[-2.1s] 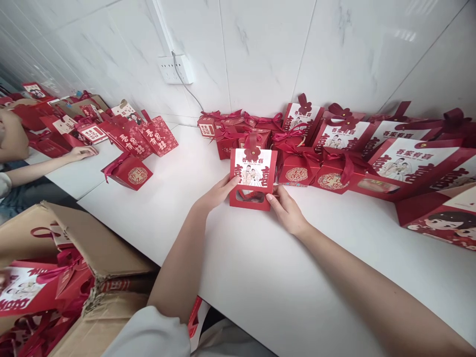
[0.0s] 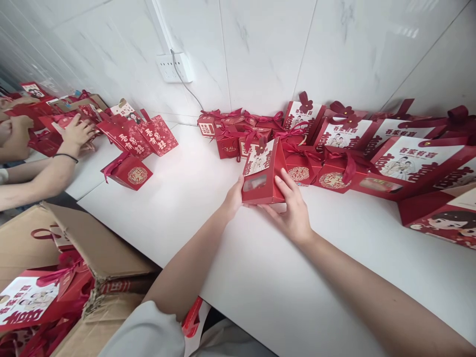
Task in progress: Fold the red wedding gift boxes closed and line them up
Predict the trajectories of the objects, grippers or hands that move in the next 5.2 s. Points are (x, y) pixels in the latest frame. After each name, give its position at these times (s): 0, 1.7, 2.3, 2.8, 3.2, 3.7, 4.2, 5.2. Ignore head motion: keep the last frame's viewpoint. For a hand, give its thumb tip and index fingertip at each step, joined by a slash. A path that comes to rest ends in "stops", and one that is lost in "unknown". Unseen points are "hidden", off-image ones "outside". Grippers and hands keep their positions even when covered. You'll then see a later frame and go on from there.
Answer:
red gift box with window and white label: (263, 175) (265, 179) (265, 180) (257, 174) (254, 171) (255, 169) (261, 169) (253, 167)
left hand: (243, 173)/(257, 181) (259, 180)/(269, 184) (259, 180)/(269, 175) (246, 173)/(250, 164) (247, 176)/(241, 159) (252, 179)/(241, 158) (259, 189)/(245, 156) (227, 167)/(252, 160)
right hand: (263, 205)/(278, 176) (264, 208)/(253, 206) (262, 207)/(254, 202) (265, 210)/(273, 189) (267, 201)/(273, 208) (268, 204)/(269, 214) (267, 209)/(275, 218) (280, 196)/(280, 211)

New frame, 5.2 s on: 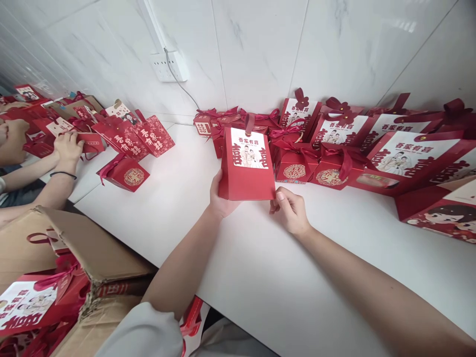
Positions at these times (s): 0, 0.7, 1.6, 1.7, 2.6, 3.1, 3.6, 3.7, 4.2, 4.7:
red gift box with window and white label: (248, 166) (247, 169) (257, 183) (258, 183) (254, 181) (256, 180) (245, 174) (245, 173) (248, 172) (249, 165)
left hand: (223, 167)/(247, 159) (225, 170)/(252, 164) (241, 179)/(265, 174) (240, 179)/(266, 174) (236, 180)/(254, 176) (237, 178)/(257, 175) (229, 172)/(251, 167) (228, 170)/(250, 167) (235, 172)/(253, 172) (231, 170)/(238, 164)
right hand: (276, 195)/(276, 209) (278, 192)/(287, 167) (267, 191)/(276, 167) (267, 190)/(273, 170) (248, 213)/(248, 185) unknown

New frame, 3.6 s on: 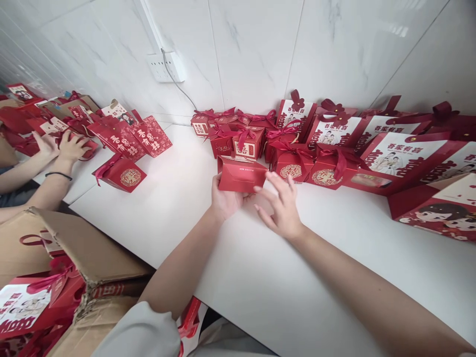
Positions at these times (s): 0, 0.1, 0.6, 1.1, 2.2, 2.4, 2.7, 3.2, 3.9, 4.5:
left hand: (226, 173)/(247, 168) (225, 171)/(246, 168) (231, 173)/(249, 173) (228, 171)/(235, 164) (237, 175)/(231, 160) (242, 180)/(232, 161) (243, 183)/(233, 160) (237, 183)/(232, 159) (230, 179)/(232, 159) (236, 185)/(231, 155)
right hand: (254, 208)/(250, 186) (264, 198)/(272, 174) (260, 198)/(272, 200) (260, 201)/(267, 204) (257, 201)/(265, 205) (256, 203)/(268, 206) stops

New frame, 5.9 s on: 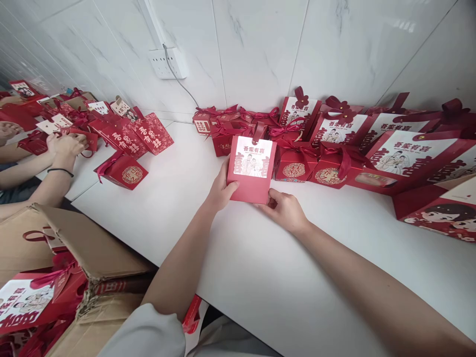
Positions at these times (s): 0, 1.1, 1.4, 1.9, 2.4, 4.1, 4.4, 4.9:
red gift box with window and white label: (251, 171) (251, 171) (252, 171) (251, 171) (244, 177) (254, 190) (259, 187) (257, 175)
left hand: (238, 181)/(235, 154) (247, 185)/(236, 154) (244, 177)/(239, 157) (237, 171)/(238, 161) (219, 161)/(233, 163) (245, 196)/(256, 165) (257, 205)/(256, 169) (232, 175)/(234, 175)
right hand: (257, 204)/(268, 206) (257, 205)/(267, 205) (257, 204)/(267, 205) (255, 204)/(268, 207) (259, 205)/(265, 212) (268, 186)/(266, 195) (271, 184)/(271, 192) (273, 184)/(276, 178)

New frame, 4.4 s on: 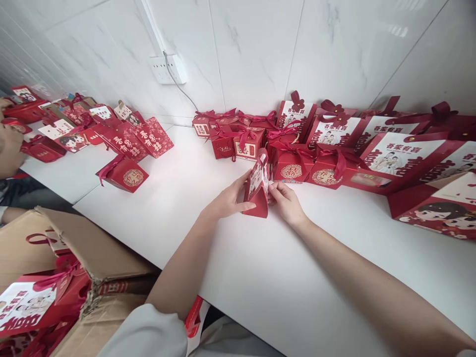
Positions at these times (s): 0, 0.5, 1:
red gift box with window and white label: (257, 188) (255, 176) (250, 175)
left hand: (256, 206)/(255, 171) (231, 177)/(234, 177) (240, 175)/(241, 168)
right hand: (269, 185)/(270, 194) (271, 186)/(275, 180) (268, 186)/(268, 187)

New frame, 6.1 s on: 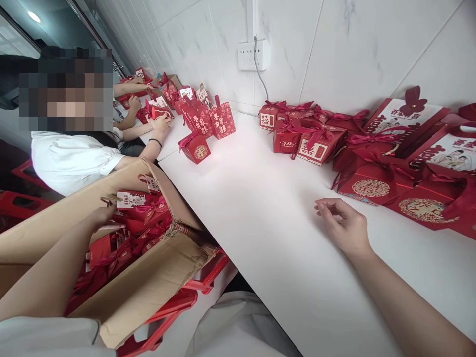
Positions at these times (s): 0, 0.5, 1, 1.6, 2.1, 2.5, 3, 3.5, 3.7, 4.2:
red gift box with cartoon couple faces: hidden hidden outside outside outside (413, 203) (375, 194) (380, 197) (381, 198) (367, 197)
left hand: (122, 196)/(122, 215) (120, 167)/(106, 160) (191, 138)/(187, 130) (329, 173)/(330, 175) (331, 181)/(332, 182) (330, 173)/(337, 160) (333, 183)/(340, 160) (340, 185)/(352, 164) (340, 188)/(341, 157) (338, 180)/(335, 182)

